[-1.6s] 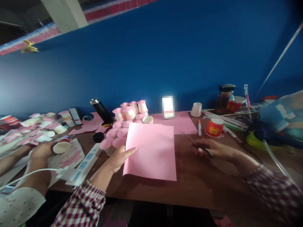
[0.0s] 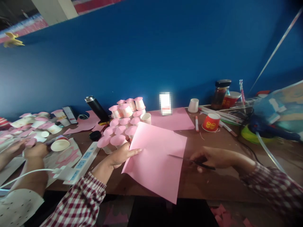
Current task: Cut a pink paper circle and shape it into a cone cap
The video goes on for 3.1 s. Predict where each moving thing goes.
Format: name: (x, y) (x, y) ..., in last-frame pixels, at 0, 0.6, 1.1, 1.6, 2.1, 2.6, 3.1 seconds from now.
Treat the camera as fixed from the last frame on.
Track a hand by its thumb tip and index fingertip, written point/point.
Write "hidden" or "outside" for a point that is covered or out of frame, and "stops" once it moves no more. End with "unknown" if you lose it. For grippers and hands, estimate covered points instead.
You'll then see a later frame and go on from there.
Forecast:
black-handled scissors: (192, 161) (194, 166) (193, 168) (193, 168) (196, 172) (197, 168) (193, 167)
large pink paper sheet: (156, 160) (160, 165) (161, 166) (160, 165) (164, 165) stops
left hand: (142, 149)/(143, 143) (145, 152)/(148, 145) (146, 153)/(149, 146) (146, 153)/(149, 147) (149, 155)/(152, 150) (150, 155)/(153, 152) (151, 156)/(154, 155)
right hand: (200, 173)/(194, 172) (199, 175)/(192, 176) (195, 177)/(189, 178) (194, 177)/(188, 179) (193, 178)/(184, 174) (193, 180)/(186, 175) (192, 179)/(178, 169)

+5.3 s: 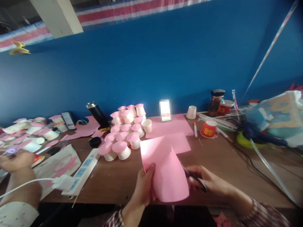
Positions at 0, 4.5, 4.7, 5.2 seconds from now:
black-handled scissors: (187, 172) (173, 154) (175, 156) hidden
large pink paper sheet: (166, 164) (197, 122) stops
left hand: (154, 163)/(158, 164) (193, 121)/(185, 119) (198, 136)/(189, 131) (195, 146)/(192, 137)
right hand: (191, 183)/(178, 179) (172, 155)/(172, 154) (172, 155)/(172, 154) (173, 154)/(169, 151)

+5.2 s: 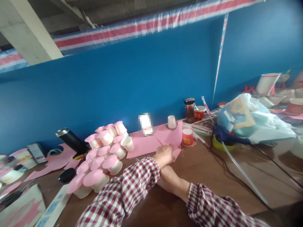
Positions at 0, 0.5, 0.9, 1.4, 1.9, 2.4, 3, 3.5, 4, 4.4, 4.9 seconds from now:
black-handled scissors: hidden hidden hidden hidden hidden hidden (156, 175) (156, 163) (162, 154) (158, 150) (157, 152)
small pink paper piece: (176, 153) (176, 153) (176, 153) (176, 153) (176, 153) (181, 162) (175, 154) (142, 185) (132, 172) (124, 171) (120, 167)
red paper cup with yellow print: (187, 137) (187, 137) (188, 137) (181, 127) (184, 133) stops
left hand: (175, 159)/(172, 150) (178, 150)/(176, 148) (190, 139)/(189, 127) (184, 128)/(178, 119) (183, 135)/(183, 134) (182, 171)/(187, 155) (183, 159)/(181, 153) (149, 172)/(148, 177) (156, 181)/(139, 158) (143, 160)/(142, 153) (140, 158)/(143, 157)
right hand: (153, 174)/(149, 170) (153, 175)/(151, 172) (151, 171)/(150, 171) (151, 173)/(151, 174) (151, 178)/(151, 176) (150, 178)/(149, 177) (152, 178)/(148, 172) (155, 158)/(152, 164) (157, 159)/(157, 152) (152, 155)/(155, 147) (150, 158)/(152, 149)

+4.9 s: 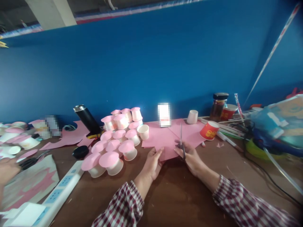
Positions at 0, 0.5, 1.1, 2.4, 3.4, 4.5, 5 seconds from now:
black-handled scissors: (182, 145) (178, 146) (173, 154) stops
small pink paper piece: (167, 150) (162, 147) (158, 145) (156, 146) (158, 148) stops
right hand: (175, 149)/(175, 141) (173, 151)/(173, 144) (171, 160)/(166, 154) (170, 161)/(167, 155) (171, 161)/(171, 161) (171, 160)/(171, 161) (171, 160)/(174, 163)

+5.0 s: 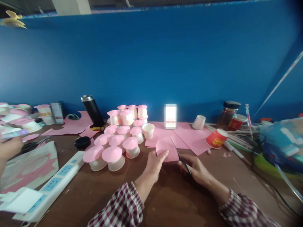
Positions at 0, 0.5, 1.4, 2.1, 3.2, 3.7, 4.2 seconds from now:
right hand: (178, 163)/(179, 167) (178, 163)/(178, 166) (177, 164)/(175, 162) (178, 163)/(179, 165) (178, 164)/(178, 164) (179, 163)/(175, 160) (179, 163)/(176, 161)

